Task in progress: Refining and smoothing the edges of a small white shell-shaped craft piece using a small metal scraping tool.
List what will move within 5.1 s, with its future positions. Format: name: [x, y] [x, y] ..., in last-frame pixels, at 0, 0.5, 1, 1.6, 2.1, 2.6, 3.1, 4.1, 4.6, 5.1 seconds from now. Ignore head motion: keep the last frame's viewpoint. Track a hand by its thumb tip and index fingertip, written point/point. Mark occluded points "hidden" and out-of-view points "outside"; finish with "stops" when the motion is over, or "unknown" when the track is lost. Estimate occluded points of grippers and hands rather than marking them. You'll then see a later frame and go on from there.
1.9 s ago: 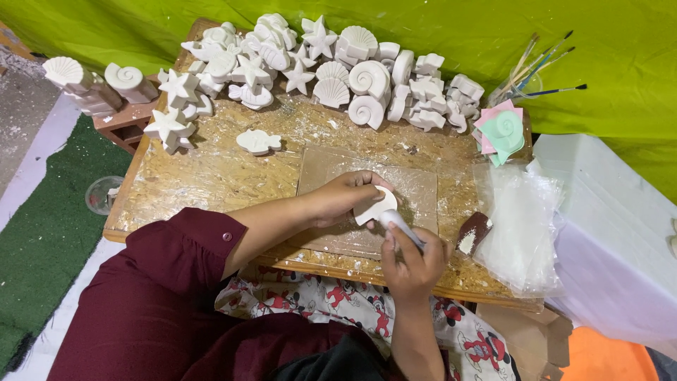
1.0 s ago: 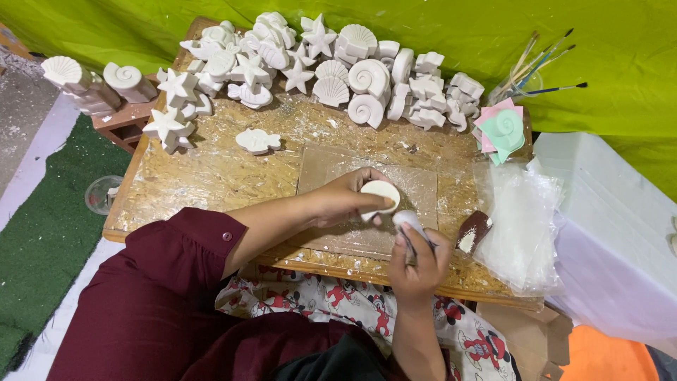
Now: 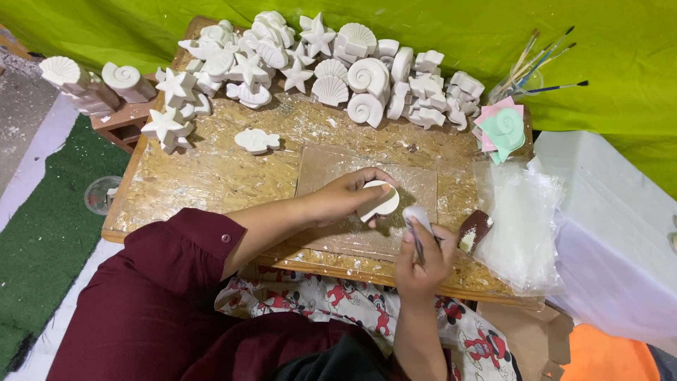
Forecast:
small gray scraping tool: [418, 226] [401, 222] [392, 229] [394, 226] [391, 225] [389, 225] [388, 224] [389, 225] [387, 223] [383, 226]
left hand: [384, 194]/[393, 192] [386, 186]/[396, 192] [381, 180]/[392, 196] [372, 178]/[385, 188] [374, 179]/[387, 190] [378, 179]/[391, 190] [376, 176]/[391, 181] [379, 179]/[392, 186] stops
right hand: [410, 236]/[410, 224] [397, 232]/[392, 220] [387, 239]/[382, 227] [391, 237]/[385, 225] [388, 235]/[382, 225] [386, 235]/[381, 224] [386, 233]/[380, 222] [386, 235]/[381, 225] [385, 235]/[380, 225] [381, 237]/[374, 224]

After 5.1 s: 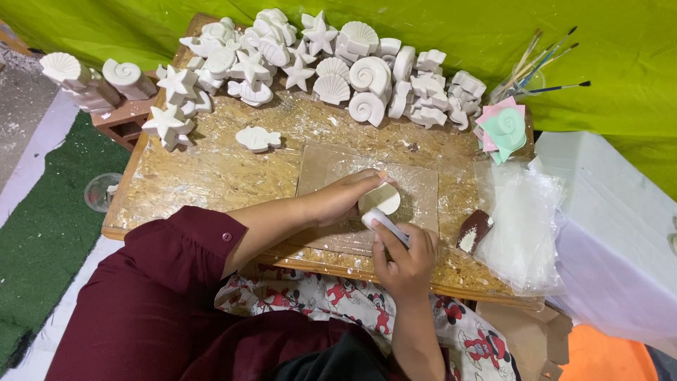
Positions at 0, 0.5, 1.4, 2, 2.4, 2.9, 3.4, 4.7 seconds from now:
small gray scraping tool: [384, 225] [382, 228] [400, 220] [403, 219] [402, 219] [417, 224] [416, 223] [387, 222]
left hand: [383, 175]/[392, 184] [386, 176]/[394, 189] [380, 174]/[387, 184] [380, 173]/[385, 185] [384, 179]/[388, 185] [378, 209]/[384, 176] [383, 190]/[391, 184] [379, 178]/[388, 181]
right hand: [382, 236]/[375, 223] [380, 238]/[373, 227] [395, 230]/[392, 219] [397, 228]/[394, 217] [398, 232]/[395, 221] [411, 234]/[410, 223] [409, 232]/[408, 221] [384, 233]/[379, 221]

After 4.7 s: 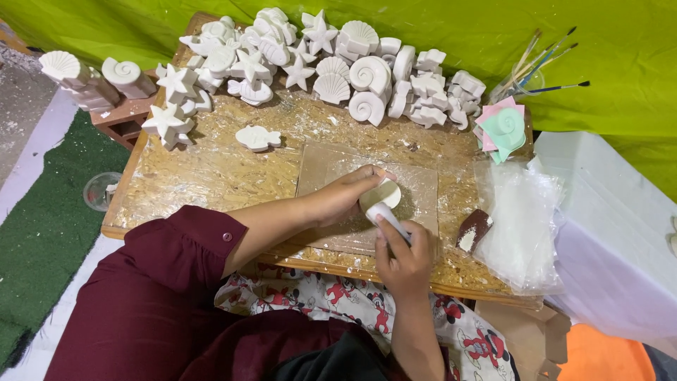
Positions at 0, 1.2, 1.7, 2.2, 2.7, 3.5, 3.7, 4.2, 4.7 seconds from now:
white plaster shell piece: [381, 197] [376, 203] [376, 203] [374, 203] [374, 202] [375, 202] [372, 204] stops
small gray scraping tool: [387, 221] [394, 224] [394, 224] [393, 224] [394, 223] [393, 223] [404, 221] stops
left hand: [379, 177]/[388, 181] [379, 179]/[390, 192] [378, 180]/[392, 191] [380, 177]/[392, 189] [374, 174]/[386, 187] [381, 180]/[393, 192] [380, 179]/[391, 194] [384, 173]/[394, 190] [385, 176]/[393, 197]
right hand: [384, 232]/[379, 221] [390, 236]/[386, 227] [392, 235]/[388, 224] [390, 235]/[385, 225] [392, 236]/[387, 226] [391, 236]/[388, 225] [400, 231]/[398, 220] [397, 233]/[393, 221] [397, 233]/[393, 222]

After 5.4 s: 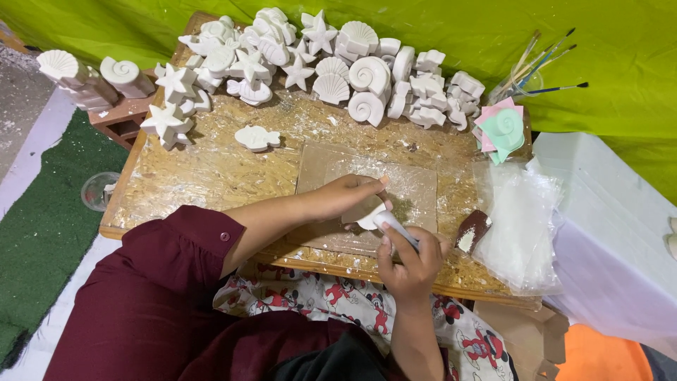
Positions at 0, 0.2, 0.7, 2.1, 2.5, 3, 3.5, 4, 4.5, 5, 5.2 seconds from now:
white plaster shell piece: [366, 212] [367, 210] [365, 212] [375, 199] [378, 201] [375, 203] [376, 198] [377, 201] [377, 194] stops
small gray scraping tool: [394, 228] [382, 234] [388, 233] [431, 236] [371, 236] [379, 233] [376, 238] [370, 238] [373, 239] [378, 241] [388, 235]
left hand: [385, 179]/[390, 205] [385, 173]/[390, 197] [384, 176]/[388, 207] [382, 192]/[390, 193] [382, 187]/[392, 184] [382, 187]/[392, 185] [382, 190]/[388, 187] [391, 193]/[395, 193] [384, 213]/[387, 184] [381, 204]/[384, 181] [384, 194]/[388, 183]
right hand: [390, 239]/[384, 227] [378, 243]/[373, 235] [385, 241]/[379, 232] [418, 244]/[437, 225] [366, 247]/[378, 215] [376, 245]/[392, 207] [365, 256]/[389, 209] [354, 252]/[378, 210] [356, 255]/[394, 207] [365, 255]/[400, 214] [381, 244]/[413, 210]

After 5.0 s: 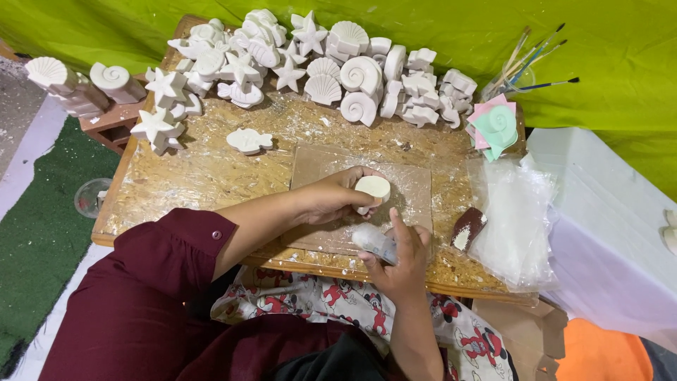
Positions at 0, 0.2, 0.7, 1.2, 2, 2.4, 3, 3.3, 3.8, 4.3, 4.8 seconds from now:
white plaster shell piece: [372, 190] [374, 194] [375, 188] [373, 182] [375, 184] [379, 195] [377, 206] [375, 210] [366, 219] stops
small gray scraping tool: [373, 241] [383, 235] [415, 223] [413, 224] [406, 221] [386, 221] [404, 225] [407, 225] [395, 229] [390, 233] [380, 242]
left hand: [375, 204]/[378, 181] [378, 193]/[382, 182] [377, 197]/[381, 170] [375, 212]/[377, 168] [374, 192]/[385, 167] [378, 197]/[392, 175] [380, 206]/[388, 193] [379, 205]/[392, 201] [379, 195]/[385, 209] [377, 189]/[380, 211] [380, 192]/[381, 217]
right hand: [361, 256]/[395, 213] [376, 244]/[408, 209] [408, 233]/[431, 209] [407, 233]/[428, 210] [400, 232]/[409, 212] [380, 233]/[379, 219] [400, 234]/[397, 223] [404, 232]/[400, 220] [396, 240]/[389, 230] [390, 243]/[382, 233] [376, 253]/[367, 243]

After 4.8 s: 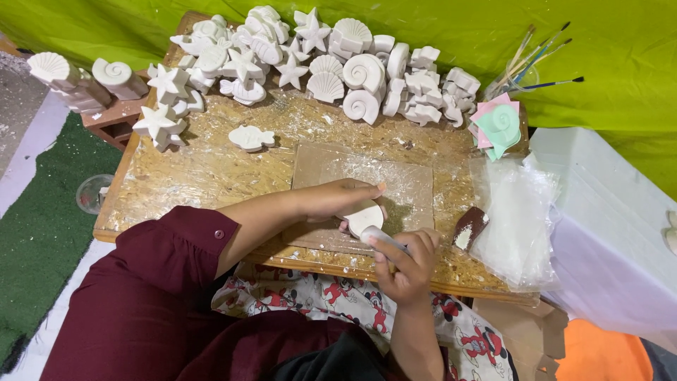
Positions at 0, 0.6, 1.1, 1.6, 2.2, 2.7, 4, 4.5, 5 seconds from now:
white plaster shell piece: [364, 219] [361, 221] [362, 219] [362, 218] [362, 221] [362, 227] [356, 235] [375, 217] [383, 189]
small gray scraping tool: [382, 240] [388, 235] [383, 240] [385, 238] [385, 240] [396, 231] [385, 233] [418, 227] [425, 222]
left hand: [382, 190]/[384, 215] [381, 192]/[379, 219] [382, 184]/[380, 214] [384, 183]/[383, 212] [385, 186]/[382, 217] [383, 188]/[378, 218] [381, 191]/[376, 226] [377, 195]/[388, 206] [376, 201]/[379, 177]
right hand: [378, 251]/[369, 241] [386, 245]/[378, 235] [380, 251]/[373, 239] [380, 249]/[374, 237] [383, 250]/[376, 240] [397, 238]/[389, 226] [384, 242]/[376, 230] [419, 236]/[410, 227] [422, 233]/[419, 223]

